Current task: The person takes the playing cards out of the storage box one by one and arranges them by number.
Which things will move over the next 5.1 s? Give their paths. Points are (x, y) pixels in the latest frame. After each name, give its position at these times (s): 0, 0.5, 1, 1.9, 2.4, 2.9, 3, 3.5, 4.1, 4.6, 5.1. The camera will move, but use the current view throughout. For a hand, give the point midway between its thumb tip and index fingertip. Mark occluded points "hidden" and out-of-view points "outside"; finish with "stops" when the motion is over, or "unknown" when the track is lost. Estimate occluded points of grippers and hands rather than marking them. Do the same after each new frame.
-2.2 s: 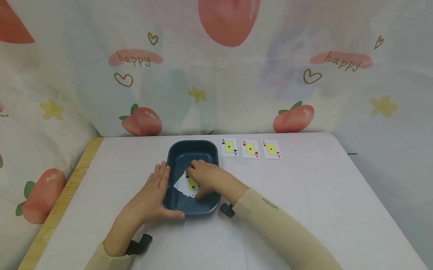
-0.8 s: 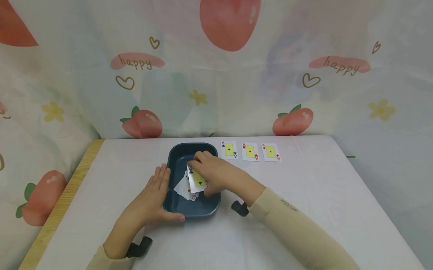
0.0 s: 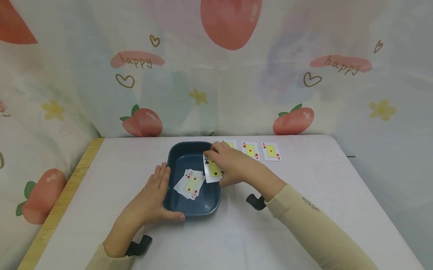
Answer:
two of clubs playing card: (214, 168) (226, 165) (233, 167) (231, 172) stops
right hand: (219, 168) (230, 164) (238, 165) (236, 170) (235, 171) (236, 169) (236, 168) (228, 166) (203, 182) (196, 197) (196, 184)

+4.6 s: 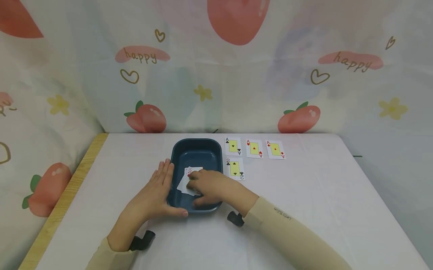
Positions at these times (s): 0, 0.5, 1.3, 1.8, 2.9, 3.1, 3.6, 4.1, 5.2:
two of diamonds playing card: (194, 181) (195, 182) (194, 182) (196, 180) (203, 171) (207, 170) (217, 166) (226, 165) (248, 166)
right hand: (199, 194) (199, 182) (200, 182) (200, 180) (209, 171) (212, 169) (221, 165) (230, 164) (252, 165)

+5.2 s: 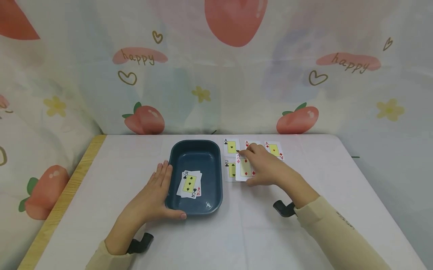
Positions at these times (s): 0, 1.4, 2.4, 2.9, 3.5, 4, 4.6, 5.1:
two of diamonds playing card: (246, 167) (257, 171) stops
right hand: (250, 166) (260, 171) (259, 171) (259, 170) (255, 167) (234, 164) (208, 172) (197, 179)

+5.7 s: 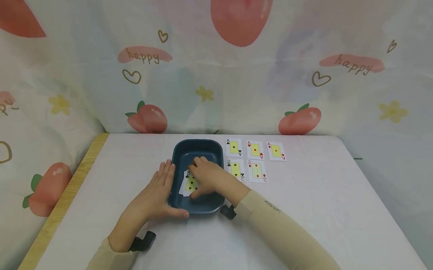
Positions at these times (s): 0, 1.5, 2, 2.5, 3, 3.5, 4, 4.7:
three of spades playing card: (192, 184) (190, 187) (190, 186) (192, 187) (191, 187) (189, 186) (194, 179) (206, 174)
right hand: (197, 182) (196, 184) (195, 185) (195, 186) (196, 187) (194, 187) (200, 180) (212, 173)

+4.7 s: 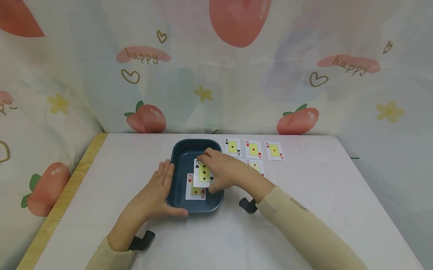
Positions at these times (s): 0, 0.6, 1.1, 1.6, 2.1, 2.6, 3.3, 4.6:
three of spades playing card: (204, 173) (223, 172) (237, 180) (237, 193) (237, 197) stops
right hand: (211, 173) (227, 172) (244, 180) (244, 191) (242, 195) (242, 196) (233, 179) (202, 185)

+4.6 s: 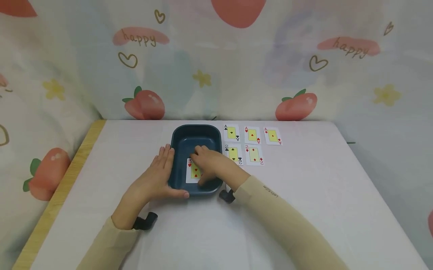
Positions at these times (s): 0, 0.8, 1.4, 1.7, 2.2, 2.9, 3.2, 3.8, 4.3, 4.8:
three of hearts playing card: (196, 171) (195, 175) (193, 174) (193, 173) (203, 162) (227, 162) (239, 165) (255, 172) (260, 176) hidden
right hand: (202, 171) (198, 173) (195, 177) (195, 173) (206, 162) (230, 162) (241, 165) (257, 172) (262, 176) unknown

